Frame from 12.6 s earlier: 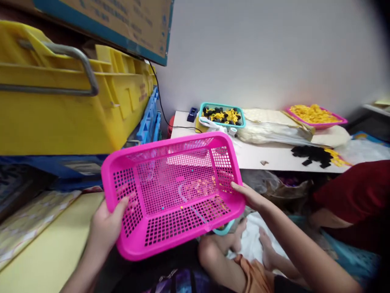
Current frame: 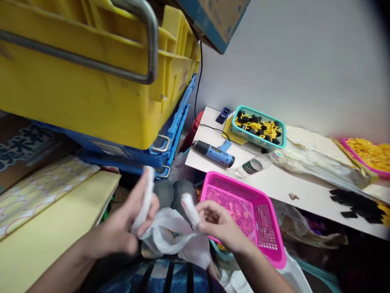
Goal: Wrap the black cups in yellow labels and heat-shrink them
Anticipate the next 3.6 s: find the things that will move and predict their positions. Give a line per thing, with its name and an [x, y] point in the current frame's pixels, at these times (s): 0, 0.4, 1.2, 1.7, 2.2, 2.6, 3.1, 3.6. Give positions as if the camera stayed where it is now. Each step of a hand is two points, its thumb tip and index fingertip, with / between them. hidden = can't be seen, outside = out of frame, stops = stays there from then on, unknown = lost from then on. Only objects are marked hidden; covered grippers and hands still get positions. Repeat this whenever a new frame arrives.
small white plastic bag: [172, 234] [179, 238] [174, 242] [159, 246] [153, 249] [150, 243] [156, 246] [164, 248]
right hand: [189, 227]/[185, 215] [191, 236]/[186, 230] [170, 237]/[168, 228] [172, 222]/[163, 214] [180, 221]/[176, 227] [191, 206]/[193, 208] [178, 218]/[169, 210] [185, 244]/[185, 246]

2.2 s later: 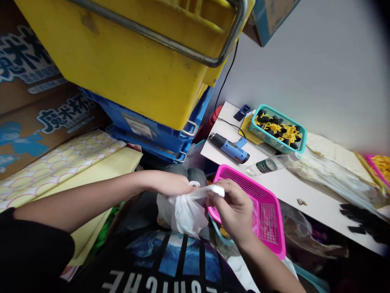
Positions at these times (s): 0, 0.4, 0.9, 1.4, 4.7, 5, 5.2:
small white plastic bag: [183, 212] [182, 206] [183, 213] [188, 217] [273, 154] stops
teal mesh basket: [278, 131] [278, 131] [278, 131] [278, 131] hidden hidden [166, 202]
pile of black cups with yellow rings: [278, 129] [278, 129] [278, 129] [278, 129] hidden hidden [164, 203]
left hand: [207, 193]/[187, 201] [205, 182]/[185, 202] [196, 195]/[195, 201] [187, 198]/[201, 193] [174, 193]/[174, 192] [145, 189]/[156, 183] [119, 202]/[118, 193]
right hand: [210, 193]/[208, 196] [220, 183]/[220, 186] [206, 192]/[197, 184] [213, 211]/[208, 216] unknown

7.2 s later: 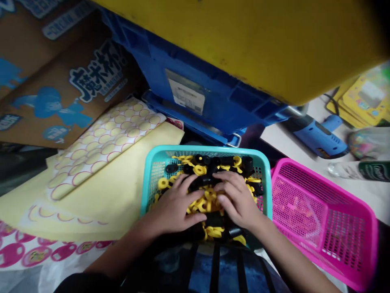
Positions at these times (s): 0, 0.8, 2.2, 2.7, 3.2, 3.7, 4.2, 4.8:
pile of black cups with yellow rings: [206, 197] [197, 195] [205, 198] [199, 187] [205, 192] [204, 187] [205, 185] [202, 195]
left hand: [203, 217]/[204, 194] [192, 179]/[195, 160] unknown
right hand: [217, 196]/[213, 191] [195, 193]/[201, 169] [211, 199]/[209, 173] [217, 227]/[209, 210] [205, 245]/[197, 231] [213, 234]/[208, 225] [212, 233]/[215, 227] [303, 222]/[274, 217]

